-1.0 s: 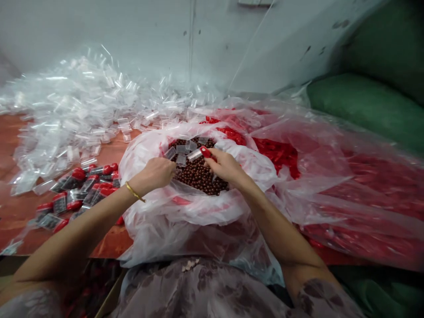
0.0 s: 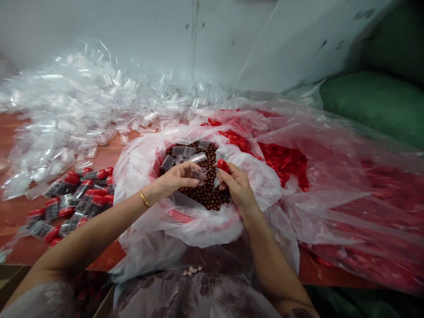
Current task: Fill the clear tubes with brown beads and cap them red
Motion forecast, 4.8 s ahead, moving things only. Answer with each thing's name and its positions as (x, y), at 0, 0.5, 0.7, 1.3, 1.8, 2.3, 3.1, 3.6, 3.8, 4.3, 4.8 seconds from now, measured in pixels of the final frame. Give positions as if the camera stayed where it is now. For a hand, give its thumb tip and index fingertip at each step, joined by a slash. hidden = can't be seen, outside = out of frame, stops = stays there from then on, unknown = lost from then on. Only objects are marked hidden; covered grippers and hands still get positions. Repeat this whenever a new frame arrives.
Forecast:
clear plastic tube: (197, 175) (196, 177) (190, 175) (182, 169) (184, 175) (187, 177) (192, 186) (194, 194) (195, 194) (194, 190) (94, 191)
red plastic cap: (223, 166) (206, 166) (207, 163) (210, 158) (193, 162) (194, 167) (199, 184) (198, 193) (201, 193) (202, 187) (102, 188)
red plastic cap: hidden hidden hidden (223, 166) (207, 166) (209, 172) (213, 182) (231, 178) (231, 178) (230, 180) (229, 182)
left hand: (201, 182)/(200, 171) (201, 186)/(203, 175) (196, 184)/(196, 170) (191, 179)/(190, 169) (196, 187)/(194, 175) (199, 186)/(197, 175) (198, 198)/(194, 194) (193, 201)/(193, 199) (197, 202)/(196, 200) (203, 197)/(199, 195) (101, 189)/(99, 194)
right hand: (218, 168)/(214, 166) (213, 167)/(205, 163) (210, 169)/(203, 162) (204, 165)/(205, 169) (188, 167)/(188, 166) (199, 172)/(191, 163) (206, 160)/(200, 171) (186, 170)/(179, 156) (201, 159)/(179, 155) (224, 150)/(199, 155) (235, 180)/(228, 178)

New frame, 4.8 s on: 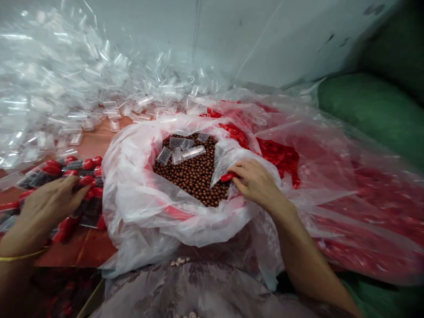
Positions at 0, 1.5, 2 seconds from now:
clear plastic tube: (178, 156) (197, 161) (193, 165)
red plastic cap: (227, 178) (220, 175) (237, 164)
left hand: (86, 182)/(83, 188) (196, 172)/(198, 166) (202, 177)/(200, 164)
right hand: (233, 176)/(226, 173) (219, 182)/(220, 168) (228, 170)/(225, 162)

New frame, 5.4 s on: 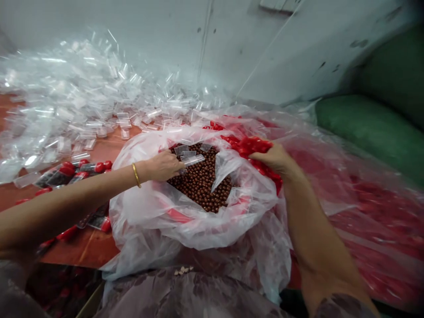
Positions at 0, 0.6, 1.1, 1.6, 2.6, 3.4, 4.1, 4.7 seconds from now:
handful of red caps: (258, 148) (223, 149) (216, 149) stops
clear plastic tube: hidden hidden (192, 169) (190, 171) (190, 173) (186, 180) (163, 185) hidden
red plastic cap: hidden hidden (228, 154) (204, 165) (201, 167) (193, 177) (172, 181) hidden
left hand: (179, 173)/(180, 171) (188, 181)/(189, 181) (196, 179)/(197, 170) (197, 180)/(195, 173) (197, 181)/(196, 176) (199, 194)/(190, 189) (172, 186)/(164, 189) (165, 168)/(165, 169)
right hand: (249, 153)/(247, 143) (231, 146)/(229, 137) (229, 153)/(224, 160) (202, 170)/(201, 172) (204, 176)/(199, 164) (202, 159)/(191, 166) (204, 157)/(195, 156) (217, 165)/(213, 162)

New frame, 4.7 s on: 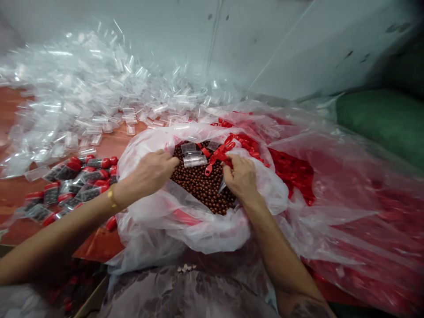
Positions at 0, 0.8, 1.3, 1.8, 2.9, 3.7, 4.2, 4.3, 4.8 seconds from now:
clear plastic tube: hidden (195, 162) (179, 169) hidden (197, 175) stops
red plastic cap: (227, 162) (216, 168) (215, 141) (232, 153) (212, 165) (214, 161) (201, 161) (200, 163) (200, 174)
left hand: (171, 167)/(171, 167) (198, 163)/(188, 167) (177, 172)/(174, 171) unknown
right hand: (225, 164)/(221, 161) (201, 169)/(204, 177) (210, 149)/(212, 147) (235, 155)/(226, 161) (219, 164)/(221, 164) (215, 166)/(208, 171) (199, 165)/(196, 170) (198, 164)/(193, 172) (197, 164)/(186, 161)

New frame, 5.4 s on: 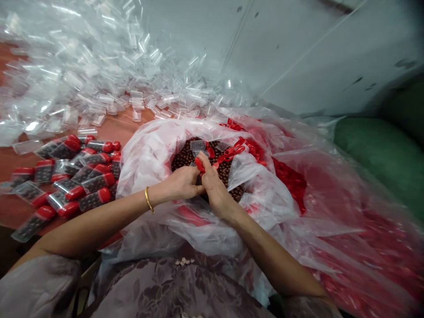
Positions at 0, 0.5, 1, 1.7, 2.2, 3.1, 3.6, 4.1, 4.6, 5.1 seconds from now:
clear plastic tube: (199, 179) (201, 174) (201, 169) (189, 161) hidden hidden hidden hidden hidden hidden
red plastic cap: (210, 173) (208, 174) (205, 163) (194, 154) hidden hidden hidden hidden hidden hidden
clear plastic tube: (197, 147) (197, 147) (197, 147) (197, 147) (197, 147) (197, 147) (187, 174) (199, 170) (213, 165) (208, 173)
red plastic cap: hidden hidden hidden hidden hidden (222, 163) (224, 164) (229, 162) (237, 157) (218, 164)
left hand: (207, 188)/(195, 188) (216, 185)/(204, 181) (204, 178)/(206, 162) (196, 162)/(196, 144) (130, 161)/(130, 151) (208, 160)/(185, 157) (186, 173)/(177, 173) (200, 173)/(202, 172) (223, 178)/(219, 168) (214, 184)/(212, 176)
right hand: (205, 172)/(195, 155) (202, 160)/(195, 161) (189, 183)/(201, 157) (196, 180)/(206, 153) (194, 178)/(201, 167) (226, 170)/(221, 164) (229, 170)/(223, 164) (232, 169)/(227, 162) (237, 164)/(235, 154) (223, 170)/(214, 162)

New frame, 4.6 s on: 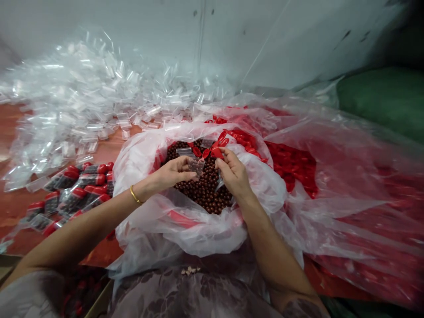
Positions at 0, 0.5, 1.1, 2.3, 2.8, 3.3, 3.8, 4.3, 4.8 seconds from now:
clear plastic tube: (195, 166) (192, 175) (186, 172) (195, 191) (193, 188) hidden hidden hidden hidden
red plastic cap: (217, 153) (198, 164) (192, 164) (197, 190) (201, 185) hidden hidden hidden hidden
clear plastic tube: (185, 152) (185, 152) (185, 152) (185, 152) (185, 152) (185, 152) (186, 152) (191, 159) (199, 170)
red plastic cap: hidden hidden hidden hidden hidden (196, 165) (210, 162) (222, 156) (222, 155)
left hand: (200, 177)/(199, 168) (196, 184)/(196, 177) (194, 174)/(188, 178) (192, 197)/(189, 192) (195, 194)/(191, 193) (95, 180)/(95, 179) (182, 151)/(182, 152) (184, 180)/(185, 185) (199, 179)/(200, 171)
right hand: (218, 160)/(215, 150) (202, 169)/(194, 163) (201, 171)/(190, 160) (181, 161)/(173, 152) (212, 142)/(183, 154) (201, 163)/(199, 162) (211, 167)/(207, 166) (216, 161)/(214, 161) (223, 160)/(215, 160)

